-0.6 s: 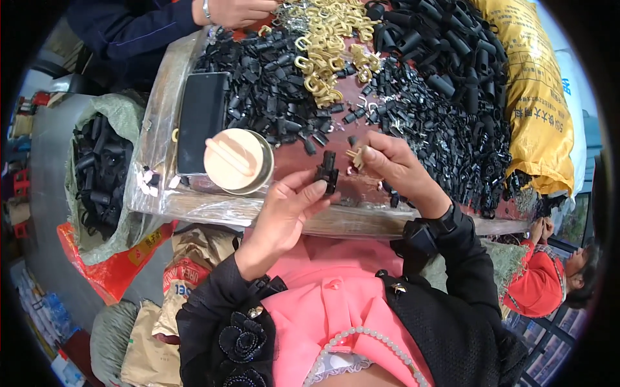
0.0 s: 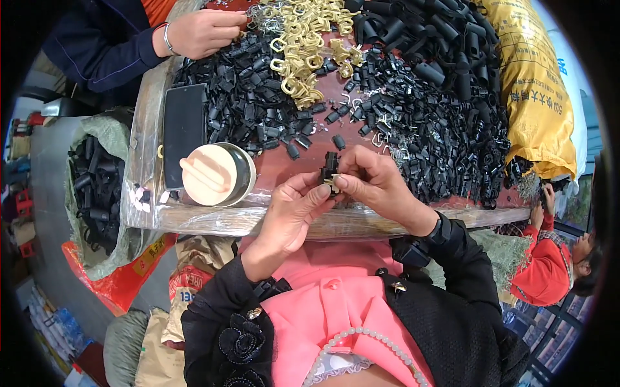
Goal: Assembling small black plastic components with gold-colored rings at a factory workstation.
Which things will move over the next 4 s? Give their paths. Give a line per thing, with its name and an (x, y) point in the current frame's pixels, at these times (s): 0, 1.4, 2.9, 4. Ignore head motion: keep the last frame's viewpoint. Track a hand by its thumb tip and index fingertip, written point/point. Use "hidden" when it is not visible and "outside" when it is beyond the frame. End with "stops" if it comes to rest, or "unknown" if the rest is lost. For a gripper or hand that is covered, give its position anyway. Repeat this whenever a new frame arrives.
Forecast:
small black plastic latch body: (330, 169) (319, 197) (344, 185) (348, 171)
gold-colored plastic ring piece: (332, 184) (316, 211) hidden (347, 182)
left hand: (321, 186)/(327, 174) (310, 214)/(315, 197) (337, 188)/(344, 176) (345, 184)/(353, 175)
right hand: (336, 182)/(344, 177) (299, 165)/(293, 159) (350, 182)/(351, 170) (352, 195)/(354, 174)

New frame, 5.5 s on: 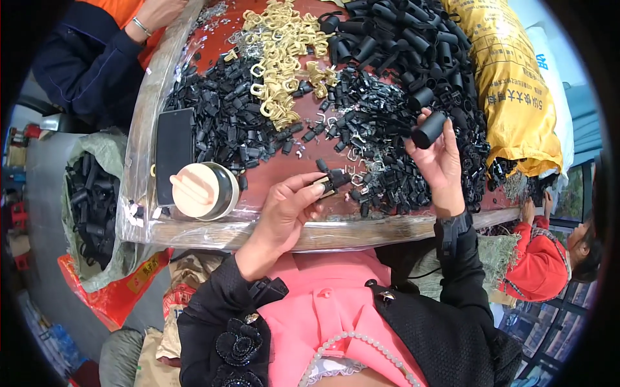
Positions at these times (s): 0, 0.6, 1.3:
small black plastic latch body: (334, 181) (327, 203) (325, 209)
gold-colored plastic ring piece: (323, 187) (323, 202) (322, 206)
black plastic tube housing: (428, 130) (349, 204) (344, 207)
left hand: (316, 188)/(326, 176) (323, 205)/(324, 193) (322, 209)/(323, 200)
right hand: (446, 119)/(424, 111) (348, 222)/(337, 180) (348, 219)/(334, 178)

